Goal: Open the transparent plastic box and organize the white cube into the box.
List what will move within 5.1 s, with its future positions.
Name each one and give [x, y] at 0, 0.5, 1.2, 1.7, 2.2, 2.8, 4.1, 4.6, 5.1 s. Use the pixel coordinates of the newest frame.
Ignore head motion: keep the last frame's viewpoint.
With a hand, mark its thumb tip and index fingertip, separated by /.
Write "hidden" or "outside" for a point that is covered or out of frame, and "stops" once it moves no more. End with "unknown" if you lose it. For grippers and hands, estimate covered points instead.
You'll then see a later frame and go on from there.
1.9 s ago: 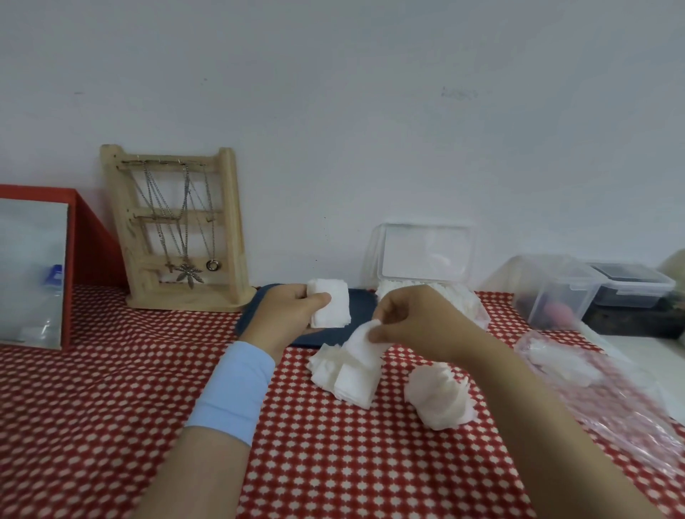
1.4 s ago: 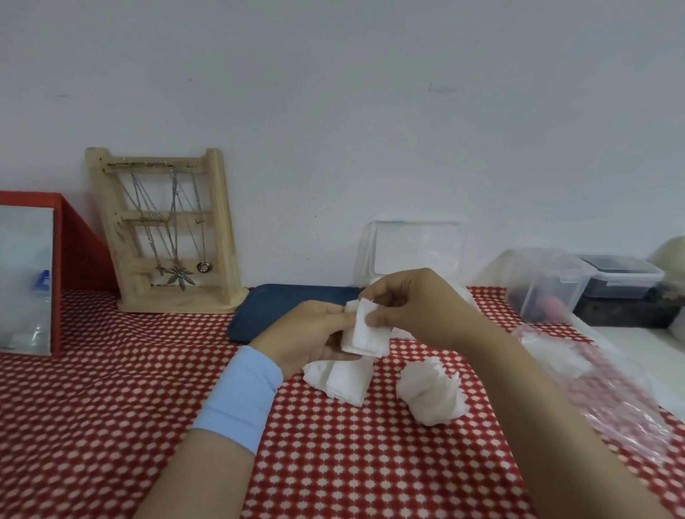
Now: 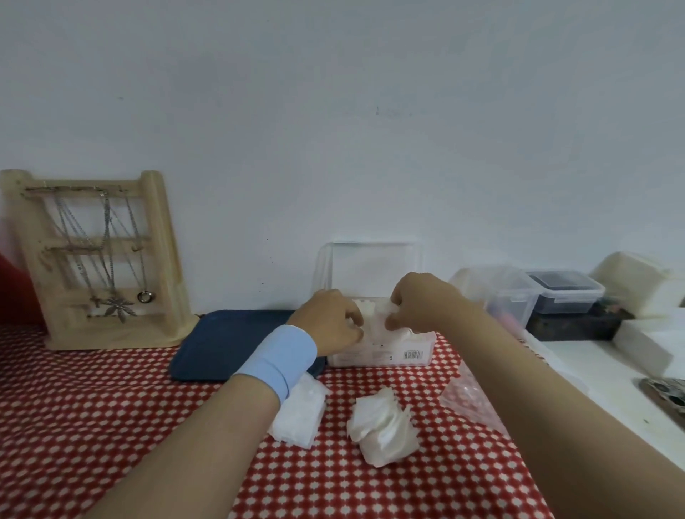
stack of white cotton pads: [383, 324] [370, 330] hidden hidden hidden hidden hidden hidden hidden
loose pile of white cotton pads: [382, 427] [382, 427] [382, 427] [374, 431] [345, 401] hidden [340, 427] stops
stack of white cotton pads: hidden hidden hidden hidden hidden hidden [303, 347] [309, 348] [338, 370]
left hand: [358, 330]/[363, 324] [358, 326]/[362, 321] [367, 321]/[365, 295] [348, 382]/[365, 385] [339, 393]/[335, 358] [304, 393]/[322, 396] [301, 340]/[303, 337] [307, 340]/[311, 342] [327, 350]/[335, 359]
right hand: [390, 324]/[407, 319] [380, 315]/[386, 334] [393, 323]/[374, 314] [383, 452]/[359, 401] [345, 384]/[357, 401] [319, 472]/[319, 437] [354, 387]/[335, 372] [359, 340]/[355, 356] [352, 340]/[348, 345]

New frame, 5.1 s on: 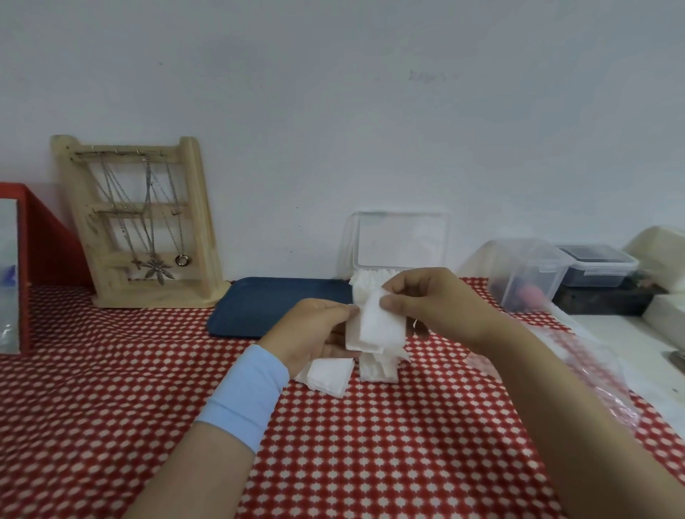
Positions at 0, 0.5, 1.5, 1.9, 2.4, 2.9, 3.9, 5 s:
stack of white cotton pads: [369, 326] [367, 326] [362, 313] [366, 336] [382, 338] [336, 300] [364, 307] [342, 302]
left hand: [359, 308]/[366, 318] [364, 331]/[367, 321] [346, 301]/[356, 305] [361, 312]/[367, 328] [380, 309]/[383, 323] [336, 308]/[338, 296] [352, 298]/[361, 301] [339, 309]/[344, 295]
right hand: [384, 297]/[380, 303] [373, 305]/[382, 289] [379, 293]/[386, 311] [383, 315]/[378, 323] [379, 312]/[377, 296] [400, 356]/[374, 334] [377, 282]/[370, 271] [376, 365]/[373, 337]

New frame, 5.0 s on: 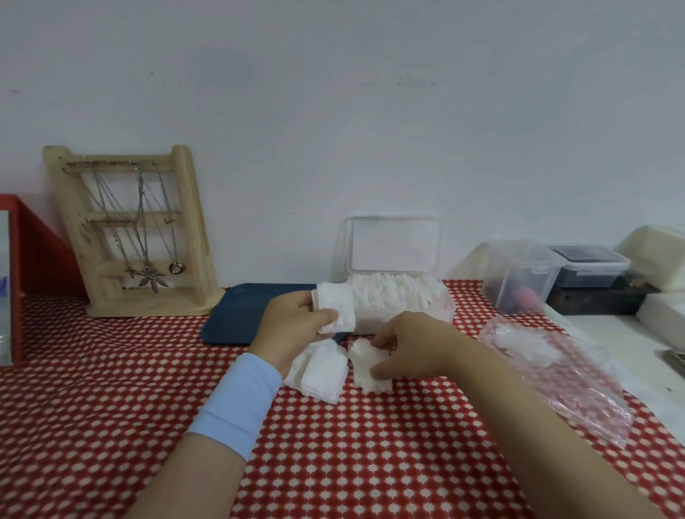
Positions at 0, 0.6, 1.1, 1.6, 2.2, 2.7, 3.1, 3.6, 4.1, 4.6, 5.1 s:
stack of white cotton pads: [335, 307] [334, 307] [360, 313] [366, 314] [338, 304] [344, 311] [368, 317] [369, 308] [370, 310] [366, 314] [371, 316]
left hand: [332, 315]/[337, 300] [331, 316]/[339, 302] [346, 300]/[354, 303] [365, 325]/[367, 310] [333, 316]/[338, 302] [339, 311]/[348, 308] [353, 305]/[365, 308] [349, 300]/[362, 305] [360, 299]/[368, 304] [358, 314]/[363, 311] [361, 311]/[369, 310]
right hand: [370, 370]/[367, 342] [370, 336]/[372, 331] [364, 302]/[370, 313] [361, 300]/[383, 312] [386, 340]/[386, 344] [383, 293]/[379, 297] [368, 306]/[374, 303] [376, 292]/[379, 295] [376, 293]/[379, 296] [384, 278]/[386, 289] [370, 297]/[377, 301]

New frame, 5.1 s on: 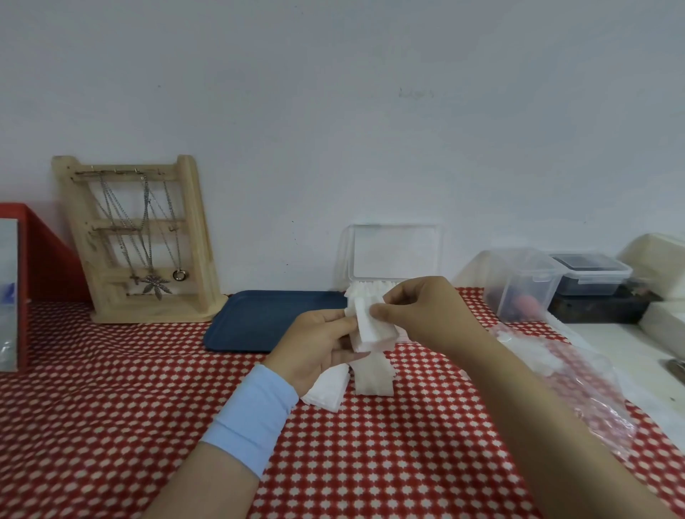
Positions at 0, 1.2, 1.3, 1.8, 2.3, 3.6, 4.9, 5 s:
loose pile of white cotton pads: [372, 375] [372, 375] [372, 375] [372, 375] [372, 375] [368, 370] [355, 303] [355, 301]
stack of white cotton pads: [371, 324] [429, 265] [425, 274] [411, 298] [403, 304] hidden hidden hidden
left hand: [362, 319]/[370, 318] [398, 267]/[398, 268] [411, 290]/[407, 301] [394, 305]/[396, 302] [389, 304]/[395, 293] [344, 340]/[352, 343] [334, 302]/[344, 308] [337, 302]/[347, 306]
right hand: [371, 305]/[378, 310] [436, 262]/[436, 256] [432, 274]/[432, 266] [423, 309]/[433, 290] [414, 290]/[413, 308] [360, 374]/[365, 346] [393, 272]/[395, 276] [387, 273]/[388, 271]

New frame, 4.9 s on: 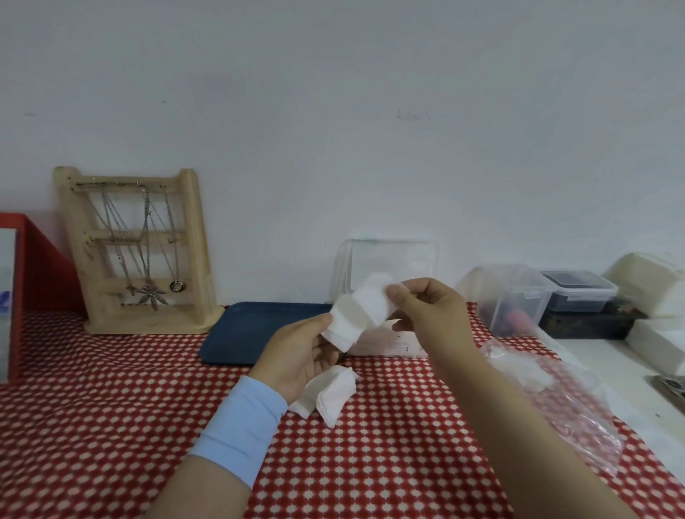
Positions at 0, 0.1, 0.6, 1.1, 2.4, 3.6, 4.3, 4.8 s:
loose pile of white cotton pads: [353, 318] [353, 317] [356, 325] [351, 322] [357, 337] [362, 326] [364, 333] [363, 327]
left hand: [332, 317]/[341, 323] [335, 317]/[344, 320] [355, 321]/[360, 322] [344, 326]/[360, 319] [349, 327]/[358, 328] [350, 313]/[368, 315] [354, 345]/[363, 324] [355, 332]/[360, 326]
right hand: [391, 289]/[392, 292] [385, 290]/[385, 288] [360, 311]/[370, 294] [367, 305]/[351, 329] [369, 325]/[362, 308] [355, 336]/[350, 322] [370, 313]/[359, 307] [344, 334]/[345, 318]

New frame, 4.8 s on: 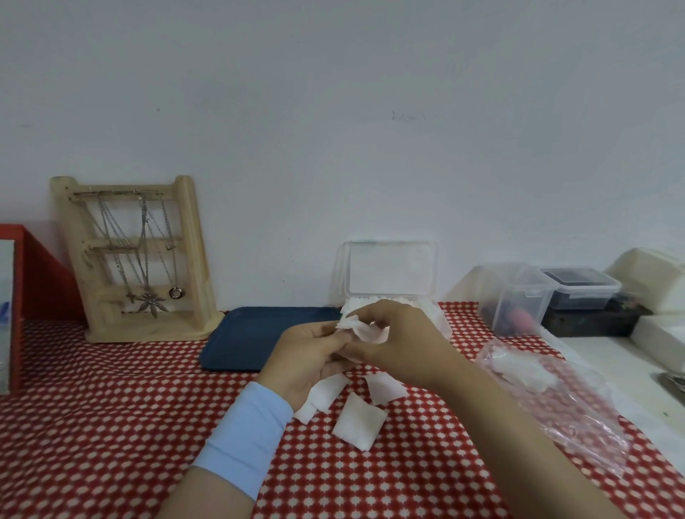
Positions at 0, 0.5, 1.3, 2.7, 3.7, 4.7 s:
loose pile of white cotton pads: [362, 331] [361, 324] [371, 335] [344, 337] [363, 342] [326, 332]
white cotton pad: [385, 387] [385, 387] [385, 387] [385, 387] [369, 341] hidden
left hand: [353, 335]/[359, 329] [348, 333]/[355, 327] [365, 349]/[367, 324] [342, 342]/[343, 332] [349, 331]/[358, 335] [323, 339]/[329, 324]
right hand: [342, 338]/[343, 321] [377, 302]/[367, 298] [377, 300]/[369, 309] [377, 313]/[372, 313] [355, 345]/[364, 330] [358, 426]/[363, 411]

